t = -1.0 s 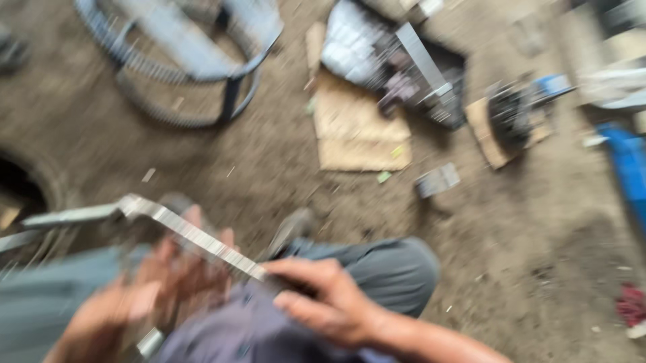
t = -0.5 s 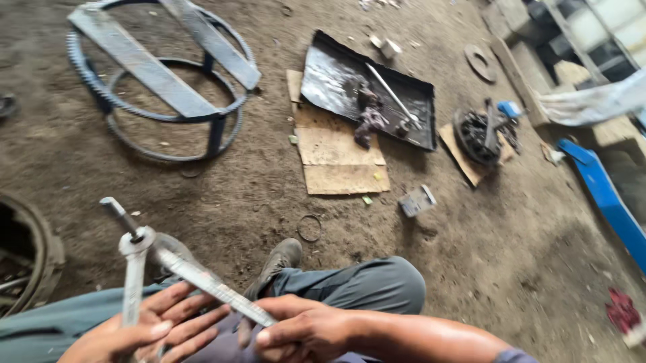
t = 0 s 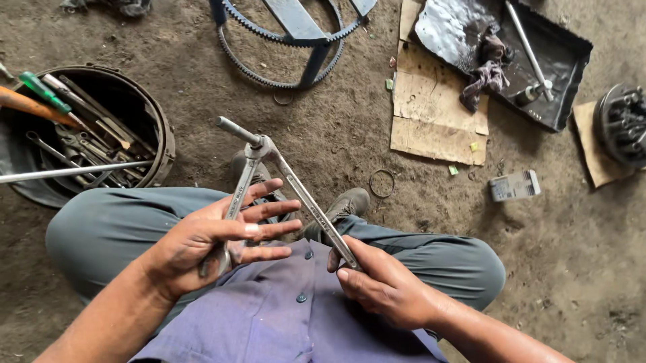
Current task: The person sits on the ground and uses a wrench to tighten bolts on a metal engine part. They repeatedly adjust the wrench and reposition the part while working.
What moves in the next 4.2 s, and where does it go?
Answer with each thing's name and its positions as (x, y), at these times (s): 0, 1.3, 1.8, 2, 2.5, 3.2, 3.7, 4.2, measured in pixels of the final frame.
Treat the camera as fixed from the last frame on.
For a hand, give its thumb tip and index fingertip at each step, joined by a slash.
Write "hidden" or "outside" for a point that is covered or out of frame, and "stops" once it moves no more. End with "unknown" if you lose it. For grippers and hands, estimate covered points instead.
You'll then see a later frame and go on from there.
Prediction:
long offset ring wrench: (311, 206) (282, 176) (295, 178) (290, 178) (256, 189) (173, 262) (174, 266) (167, 264)
short combination wrench: (237, 200) (236, 154) (236, 134) (224, 147) (197, 176) (127, 278) (144, 280) (140, 276)
threaded stud bolt with nuts: (240, 132) (254, 84) (205, 106) (198, 120) (127, 156) (54, 307) hidden hidden
left hand: (253, 224)/(279, 183) (241, 190)/(282, 151) (235, 130)/(228, 101) (236, 122)/(245, 101) (158, 124)/(211, 141) (84, 312)/(119, 265) (139, 265)/(98, 266) (130, 258)/(94, 257)
right hand: (337, 275)/(333, 273) (298, 222)/(291, 214) (314, 250)/(310, 245) (310, 250)/(310, 238) (300, 269)/(291, 255) (251, 290)/(254, 269) (243, 287)/(249, 270) (234, 294)/(242, 275)

